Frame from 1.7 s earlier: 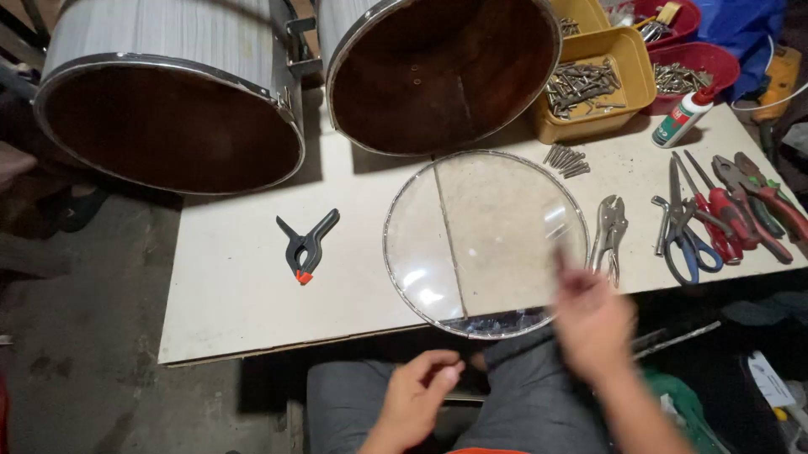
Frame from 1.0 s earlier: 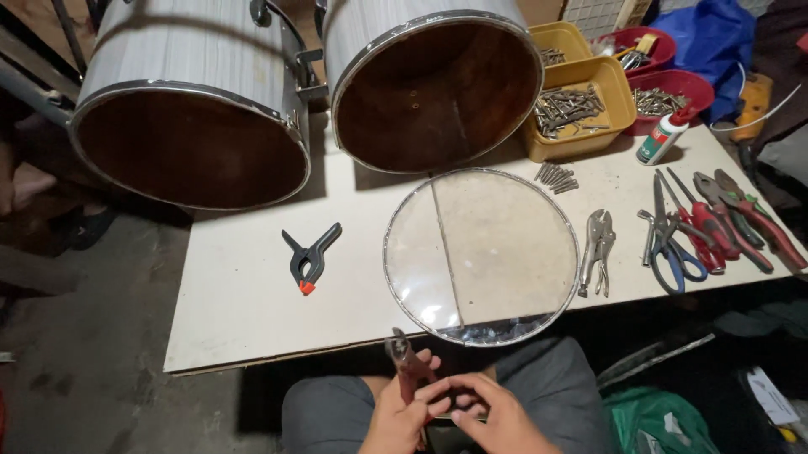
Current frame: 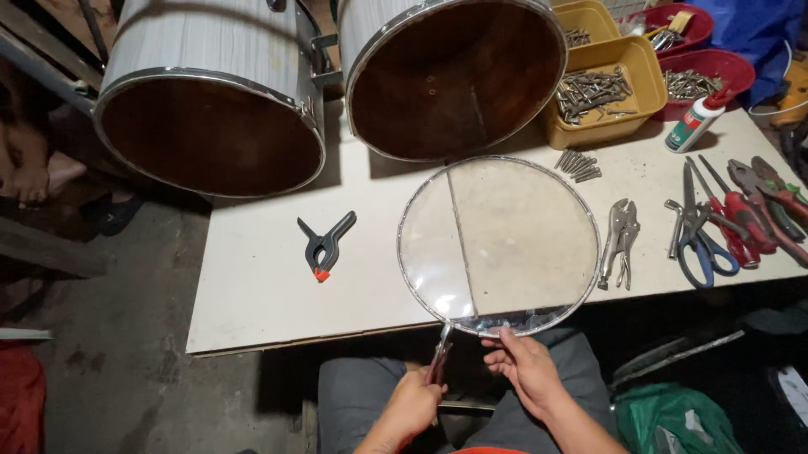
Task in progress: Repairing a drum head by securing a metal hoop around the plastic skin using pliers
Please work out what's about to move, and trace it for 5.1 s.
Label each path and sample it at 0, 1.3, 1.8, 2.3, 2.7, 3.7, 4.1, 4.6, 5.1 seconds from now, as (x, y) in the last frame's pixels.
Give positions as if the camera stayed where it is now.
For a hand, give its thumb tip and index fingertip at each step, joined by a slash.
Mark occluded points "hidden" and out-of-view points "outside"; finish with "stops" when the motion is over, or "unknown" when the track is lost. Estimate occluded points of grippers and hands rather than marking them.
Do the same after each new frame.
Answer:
red-handled cutting pliers: (439, 358) (450, 363) (445, 361) (447, 375) (445, 373) (437, 370) stops
left hand: (438, 390)/(439, 393) (455, 380)/(458, 375) (447, 375)/(456, 367) (443, 414)/(443, 409) (443, 412)/(439, 411) (429, 392)/(425, 404) (443, 408)/(435, 395) (428, 409)/(441, 407) (434, 398)/(445, 381)
right hand: (503, 331)/(487, 335) (501, 336)/(482, 344) (498, 338)/(477, 344) (481, 336)/(476, 353) (478, 339)/(475, 351) stops

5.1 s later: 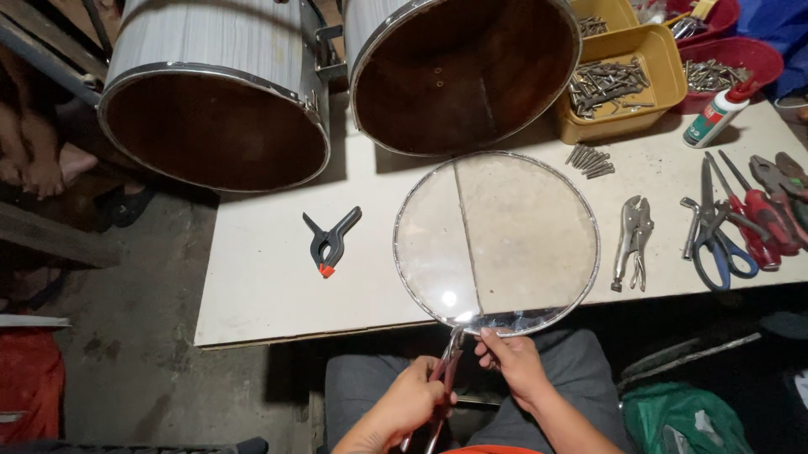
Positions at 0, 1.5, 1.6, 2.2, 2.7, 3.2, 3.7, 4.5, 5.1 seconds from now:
red-handled cutting pliers: (443, 373) (440, 376) (439, 377) (441, 379) (445, 381) (435, 381) (449, 375) (458, 371) (467, 374)
left hand: (438, 395)/(449, 378) (432, 399)/(443, 390) (433, 396)/(441, 387) (441, 402)/(440, 395) (448, 416)/(442, 403) (434, 426)/(439, 420) (443, 421)/(452, 411) (448, 408)/(459, 407) (452, 416)/(465, 410)
right hand: (483, 332)/(478, 343) (481, 333)/(473, 339) (482, 332)/(477, 343) (481, 332)/(473, 339) (483, 332)/(477, 339) (487, 330)/(479, 342) (503, 335)/(493, 332) (507, 331)/(496, 332) (516, 340)/(505, 334)

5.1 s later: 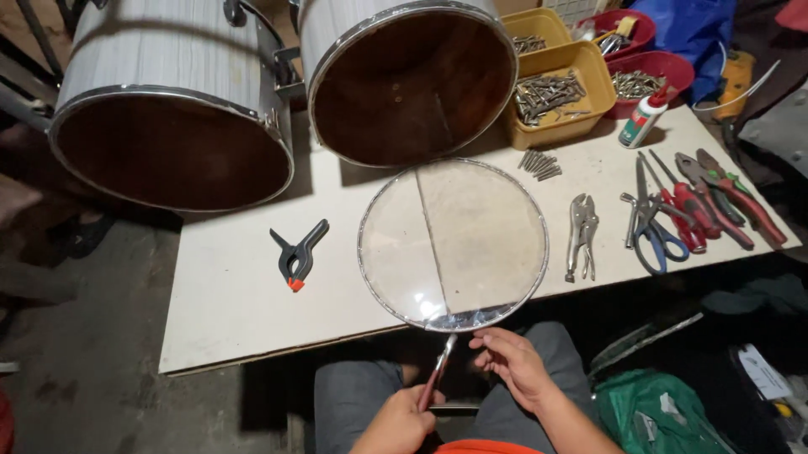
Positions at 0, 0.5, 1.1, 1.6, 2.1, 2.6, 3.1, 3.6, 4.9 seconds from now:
clear drum head with metal hoop: (453, 245) (453, 245) (453, 245) (453, 245) (453, 245) (448, 250) (437, 264) (447, 257) (442, 259)
red-handled cutting pliers: (437, 373) (491, 358) (647, 255) (602, 213) (609, 226) stops
black spring clamp with orange tips: (298, 255) (298, 255) (302, 261) (321, 296) (438, 291) (558, 260) (628, 228) (635, 222) (635, 222)
left hand: (428, 419)/(440, 411) (501, 403)/(478, 400) (309, 278)/(292, 257) (333, 318)/(306, 295) (420, 320)/(424, 277) (497, 337)/(479, 295) (453, 337)/(450, 332) (462, 334)/(461, 332) (439, 351)/(431, 333)
right hand: (485, 339)/(475, 334) (482, 357)/(464, 358) (635, 286)/(650, 244) (603, 235)/(618, 206) (497, 290)/(503, 241) (595, 279)/(581, 274) (628, 260)/(642, 259) (657, 269)/(679, 262) (563, 257)/(590, 241)

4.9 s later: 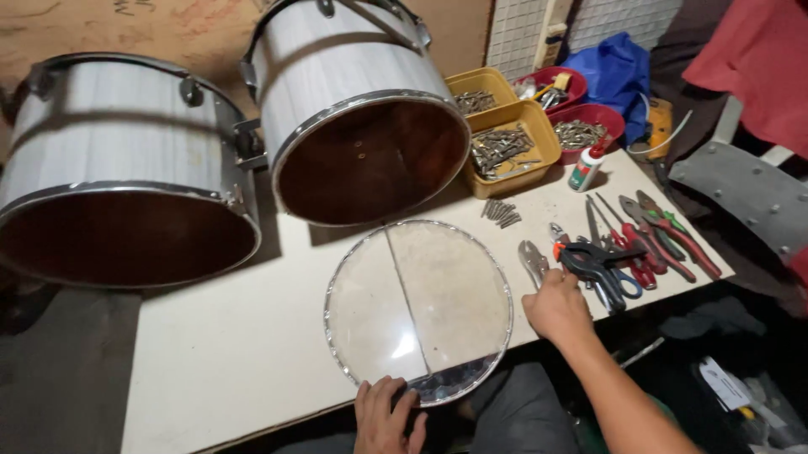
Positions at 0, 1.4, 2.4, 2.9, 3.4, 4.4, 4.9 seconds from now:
silver locking pliers: (535, 267) outside (388, 437) (393, 437) stops
left hand: (423, 412)/(414, 393) outside outside outside outside outside outside
right hand: (533, 296)/(555, 278) outside (428, 415)/(417, 408) (447, 386)/(432, 384) (445, 388)/(429, 391) (442, 392)/(426, 394) (456, 380)/(449, 377)

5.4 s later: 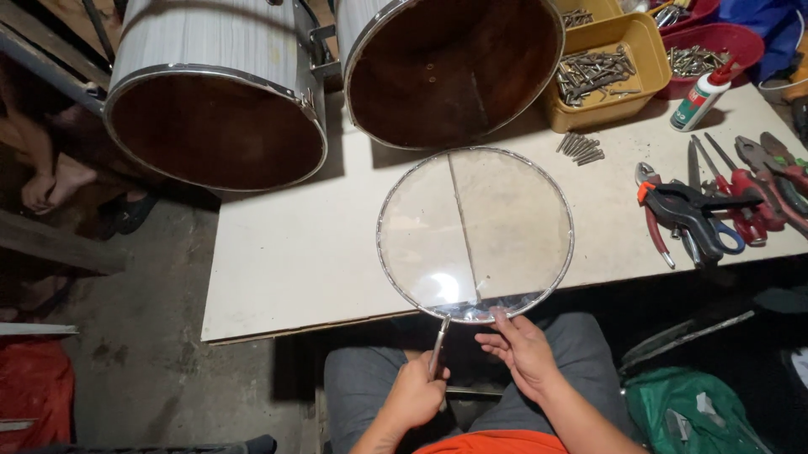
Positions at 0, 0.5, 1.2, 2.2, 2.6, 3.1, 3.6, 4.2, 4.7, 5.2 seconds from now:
clear drum head with metal hoop: (475, 236) (476, 244) (483, 180) (480, 186) (478, 184) (477, 184) (474, 184) (471, 187) (473, 189) (485, 188)
silver locking pliers: (438, 351) (430, 360) hidden (423, 318) (423, 315) (436, 319) (446, 318) (450, 316) (447, 320) (442, 323)
right hand: (497, 314)/(493, 321) (510, 302)/(493, 296) (499, 258)/(497, 236) (502, 267)/(498, 237) (500, 267)/(496, 238) (497, 266)/(494, 238) (495, 267)/(493, 239) (491, 268)/(490, 241) (510, 251)/(497, 235) (524, 255)/(513, 234)

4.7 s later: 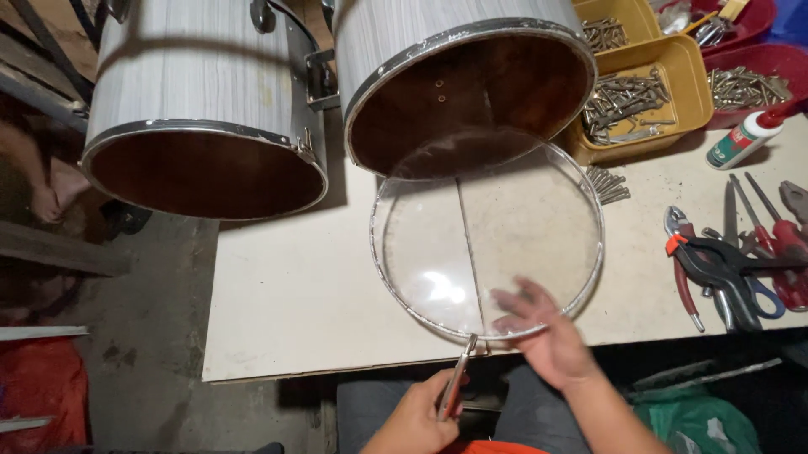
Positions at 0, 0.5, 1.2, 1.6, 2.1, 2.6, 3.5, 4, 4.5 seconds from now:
clear drum head with metal hoop: (487, 235) (501, 232) (498, 216) (496, 218) (493, 216) (490, 214) (495, 213) (493, 217) (511, 198)
silver locking pliers: (457, 380) (452, 384) (450, 373) (445, 368) (447, 369) (447, 364) (464, 365) (459, 367) (470, 365)
left hand: (452, 420)/(470, 390) (448, 427)/(469, 385) (443, 415)/(462, 380) (435, 407)/(457, 373) (438, 407)/(458, 373) (450, 405)/(462, 377) (474, 399)/(481, 373) (464, 402)/(473, 380) (467, 399)/(482, 376)
right hand: (526, 306)/(512, 284) (541, 310)/(529, 281) (527, 309)/(520, 278) (518, 308)/(514, 277) (510, 306)/(506, 276) (508, 304)/(503, 275) (510, 303)/(503, 275) (563, 258)/(546, 242) (580, 259)/(572, 242)

